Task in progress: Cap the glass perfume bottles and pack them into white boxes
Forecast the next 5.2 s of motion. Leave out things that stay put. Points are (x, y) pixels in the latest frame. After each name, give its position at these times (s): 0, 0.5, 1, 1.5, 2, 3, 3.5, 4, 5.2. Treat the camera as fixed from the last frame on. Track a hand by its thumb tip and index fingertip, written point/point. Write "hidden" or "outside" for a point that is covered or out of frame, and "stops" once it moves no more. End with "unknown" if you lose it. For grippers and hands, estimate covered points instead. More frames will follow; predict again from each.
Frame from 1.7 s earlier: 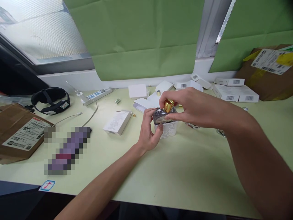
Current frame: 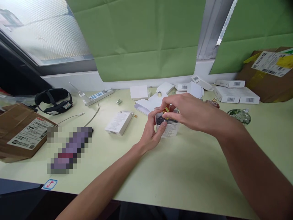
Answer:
left hand: (167, 124)/(164, 112) (164, 123)/(163, 112) (164, 123)/(164, 111) (166, 125)/(162, 116) (166, 124)/(171, 121) (156, 117)/(162, 110) (160, 120)/(163, 111) (160, 121)/(166, 122) (158, 123)/(167, 121)
right hand: (165, 114)/(166, 116) (166, 118)/(168, 122) (165, 119)/(166, 122) (182, 114)/(177, 112) (179, 116)/(180, 119) (175, 122)/(177, 120) (173, 115)/(183, 123) (175, 120)/(178, 121) (172, 123)/(167, 119)

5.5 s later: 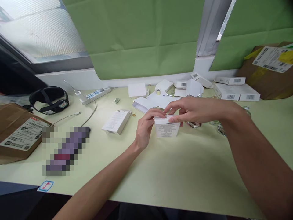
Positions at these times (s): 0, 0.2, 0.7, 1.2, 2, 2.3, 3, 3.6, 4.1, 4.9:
white perfume box with printed text: (167, 128) (168, 128) (168, 128) (168, 128) (171, 128) (170, 127) (134, 99) (122, 100) (113, 94) (120, 98)
white perfume box with flower picture: (227, 92) (227, 92) (227, 92) (227, 92) (227, 92) (227, 92) (227, 92) (227, 92) (227, 92) (230, 78)
left hand: (155, 121)/(165, 120) (163, 121)/(168, 120) (163, 121)/(170, 120) (160, 123)/(171, 124) (168, 128)/(173, 121) (167, 128)/(172, 124) (129, 88)/(135, 81) (119, 93)/(120, 90) (138, 92)/(138, 85) (165, 123)/(168, 118)
right hand: (170, 122)/(166, 119) (170, 122)/(166, 120) (171, 121)/(168, 120) (173, 121)/(167, 117) (173, 119)/(169, 114) (173, 115)/(170, 108) (239, 64)/(232, 65) (242, 65)/(236, 65) (260, 62)/(255, 60) unknown

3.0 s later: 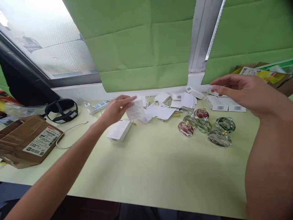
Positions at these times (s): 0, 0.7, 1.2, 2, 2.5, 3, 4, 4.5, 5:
white perfume box with printed text: (136, 110) (125, 110) (117, 106) (124, 109) stops
white perfume box with flower picture: (218, 103) (218, 103) (218, 103) (215, 93) (211, 84) (161, 134) stops
left hand: (132, 103)/(137, 98) (123, 106)/(124, 102) (139, 106)/(139, 99) (162, 132)/(164, 127) (162, 128)/(162, 122) (155, 122)/(157, 123) (154, 121)/(157, 123) (155, 122)/(158, 126) (156, 123)/(159, 130)
right hand: (211, 88)/(210, 87) (215, 88)/(213, 87) (232, 84)/(230, 81) unknown

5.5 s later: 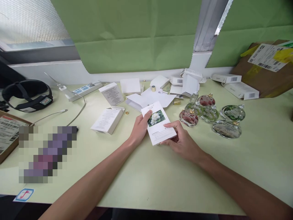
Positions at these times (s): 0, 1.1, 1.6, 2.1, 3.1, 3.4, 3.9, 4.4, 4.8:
white perfume box with flower picture: (158, 123) (161, 132) (159, 121) (136, 115) (133, 129) stops
oval glass perfume bottle with green floral print: (233, 113) (233, 113) hidden hidden (165, 130) stops
small silver spray nozzle: hidden hidden hidden hidden hidden (157, 111) (161, 112) (174, 116) (177, 120)
left hand: (152, 111)/(156, 118) (160, 120)/(158, 121) (166, 137)/(169, 130) (151, 113)/(154, 113) (154, 113)/(160, 114) (153, 112)/(157, 115) (161, 112)/(163, 113) (174, 115)/(175, 119) (177, 121)/(176, 125)

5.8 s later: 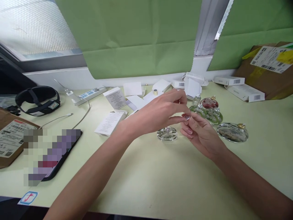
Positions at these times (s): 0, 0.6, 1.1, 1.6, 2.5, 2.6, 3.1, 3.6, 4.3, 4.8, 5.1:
small silver spray nozzle: (187, 118) (168, 126) (169, 122) (168, 123) (167, 125) (167, 126) hidden hidden (166, 127) (163, 130) (163, 130)
white cardboard insert with round hole: (152, 96) (152, 96) (152, 96) (152, 96) (152, 96) (152, 96) (152, 96) (152, 96) (152, 96) (155, 91) (149, 90)
left hand: (189, 120)/(192, 119) (170, 127)/(171, 129) (168, 123)/(170, 124) (169, 124)/(172, 125) (167, 124)/(168, 125) (165, 123)/(168, 122) (166, 123)/(166, 129) (159, 130)/(159, 133) (150, 118)/(150, 110) (160, 107)/(162, 104) (164, 102)/(165, 101)
right hand: (188, 119)/(182, 116) (169, 139)/(168, 120) (161, 145)/(169, 117) (168, 141)/(168, 115) (172, 135)/(165, 124) (172, 135)/(165, 125) (171, 134)/(166, 125) (171, 135)/(166, 125) (169, 139)/(169, 117) (168, 139)/(166, 119) (168, 139)/(166, 119)

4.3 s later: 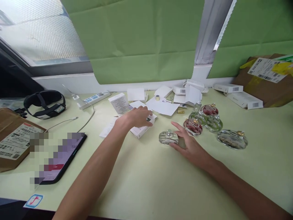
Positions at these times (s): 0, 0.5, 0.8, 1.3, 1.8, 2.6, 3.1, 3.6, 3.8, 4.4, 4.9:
silver perfume cap: hidden hidden hidden hidden hidden hidden (179, 98) (167, 128) (169, 131) (168, 133) (168, 134)
white cardboard insert with round hole: (163, 106) (158, 99) (153, 98) (157, 102) stops
white perfume box with barcode: (180, 90) (180, 90) (180, 90) (180, 90) (186, 87) (183, 83) stops
folded white cardboard insert: (179, 99) (179, 99) (179, 99) (181, 96) (183, 95) (184, 93) (183, 96) stops
left hand: (153, 123)/(153, 115) (163, 112)/(164, 110) (167, 108)/(167, 107) (177, 105)/(181, 102) (177, 104)/(179, 105) (175, 102)/(183, 101) (180, 102)/(180, 95) (168, 129)/(173, 127) (171, 133)/(174, 132) (167, 125)/(172, 123) (168, 127)/(171, 127)
right hand: (172, 144)/(172, 123) (171, 144)/(169, 124) (171, 144)/(169, 124) (171, 145)/(168, 125) (172, 145)/(168, 125) (172, 144)/(168, 125) (172, 143)/(169, 123) (171, 143)/(171, 122) (171, 143)/(172, 122) (172, 145)/(166, 128) (172, 143)/(166, 130)

